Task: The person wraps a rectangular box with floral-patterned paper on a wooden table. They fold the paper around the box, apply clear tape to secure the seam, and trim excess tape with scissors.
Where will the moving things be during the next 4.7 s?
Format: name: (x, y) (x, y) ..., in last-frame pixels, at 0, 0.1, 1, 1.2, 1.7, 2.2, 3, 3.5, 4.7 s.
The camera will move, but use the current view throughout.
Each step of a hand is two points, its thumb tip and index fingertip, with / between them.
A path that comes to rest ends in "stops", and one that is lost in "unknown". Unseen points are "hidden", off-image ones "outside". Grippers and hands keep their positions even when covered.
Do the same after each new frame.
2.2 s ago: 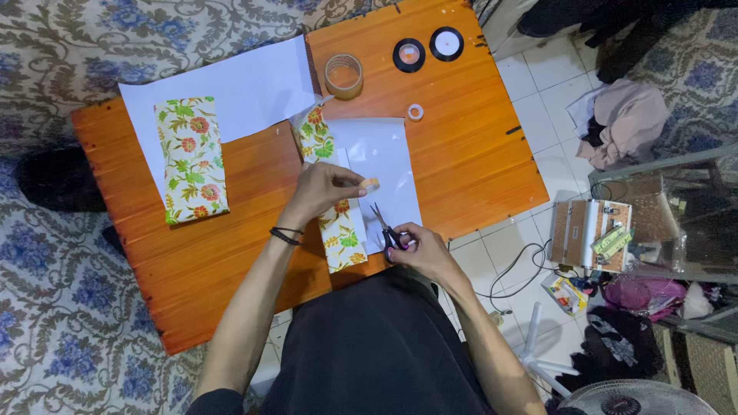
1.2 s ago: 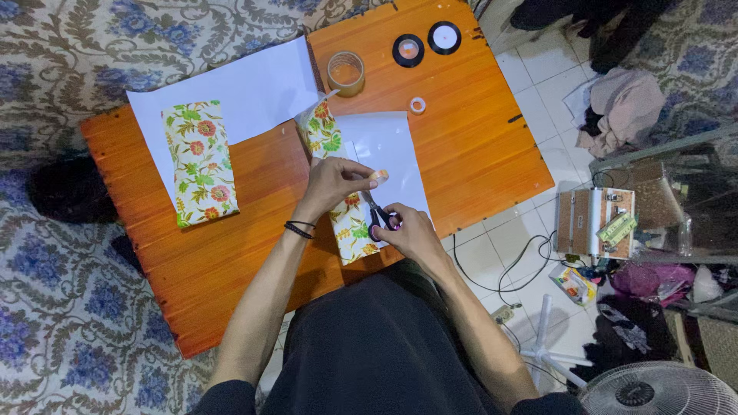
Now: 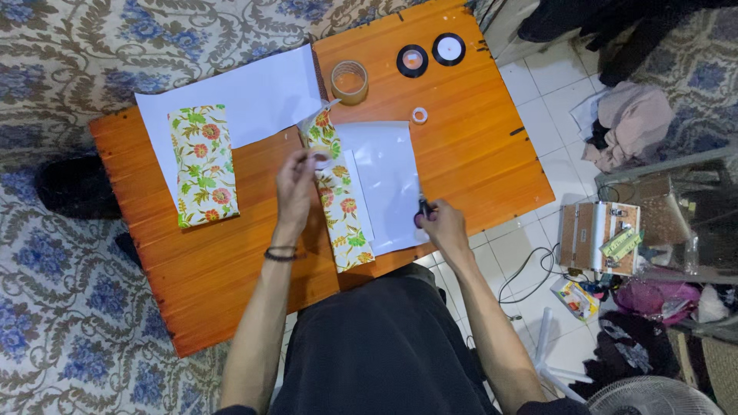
small yellowish clear tape roll: (319, 157) (301, 175) (315, 207) (315, 208) (310, 210) (320, 207) (322, 207) (376, 197) (334, 196)
left hand: (313, 161)/(318, 156) (292, 170)/(300, 170) (347, 203)/(321, 206) (346, 204)/(322, 203) (344, 202)/(313, 206) (290, 199)/(322, 197) (297, 207)/(326, 200) (369, 199)/(367, 192) (329, 195)/(330, 180)
right hand: (416, 217)/(428, 208) (429, 210)/(439, 208) (383, 196)/(393, 186) (354, 204)/(363, 196) (375, 195)/(373, 188) (334, 217)/(334, 198) (333, 224)/(339, 214) (394, 204)/(379, 207) (346, 205)/(338, 203)

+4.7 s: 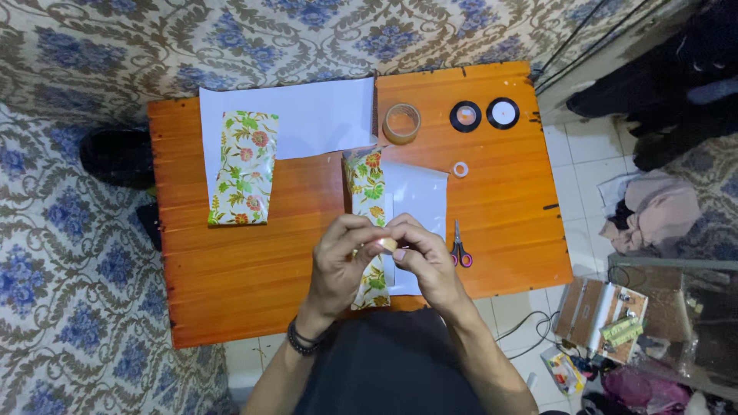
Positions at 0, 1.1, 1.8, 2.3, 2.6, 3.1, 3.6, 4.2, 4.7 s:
small yellowish clear tape roll: (386, 244) (387, 258) (392, 261) (392, 261) (392, 260) (387, 256) stops
left hand: (384, 245)/(387, 230) (384, 266)/(392, 248) (384, 265)/(391, 249) (386, 267)/(393, 252) (388, 266)/(391, 251) (384, 261)/(385, 244) (382, 260)/(386, 244) (382, 253)/(385, 237) (384, 251)/(388, 237)
right hand: (394, 254)/(386, 250) (395, 260)/(386, 269) (407, 267)/(389, 272) (402, 260)/(390, 270) (404, 261)/(394, 271) (399, 262)/(398, 250) (399, 262)/(401, 254) (396, 256)/(397, 250) (397, 259)/(399, 241)

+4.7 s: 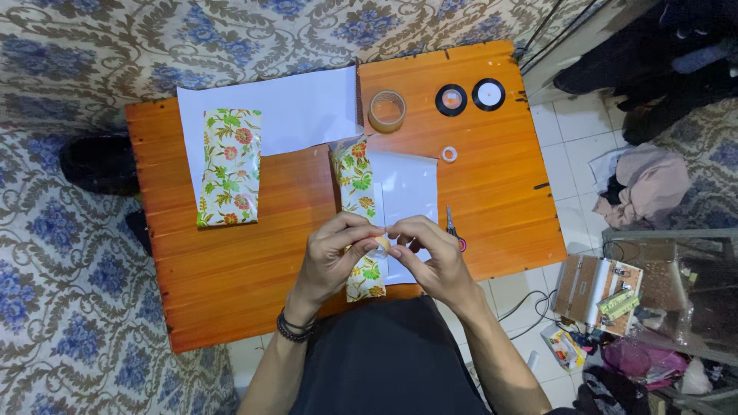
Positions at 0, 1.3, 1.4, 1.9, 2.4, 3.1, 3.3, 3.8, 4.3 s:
small yellowish clear tape roll: (379, 244) (373, 244) (373, 244) (368, 235) (364, 239) (371, 239) (373, 239) (379, 240) (386, 238)
left hand: (377, 244)/(381, 229) (371, 242)/(375, 226) (371, 243)/(376, 227) (362, 229)/(366, 223) (354, 229)/(366, 227) (375, 244)/(379, 231) (375, 242)/(376, 240) (362, 221)/(374, 225) (365, 223)/(374, 222)
right hand: (391, 251)/(392, 233) (386, 245)/(385, 236) (387, 246)/(387, 238) (390, 242)/(392, 238) (390, 233)/(388, 233) (384, 243)/(386, 240) (386, 240)/(389, 238) (379, 244)/(375, 218) (388, 238)/(378, 230)

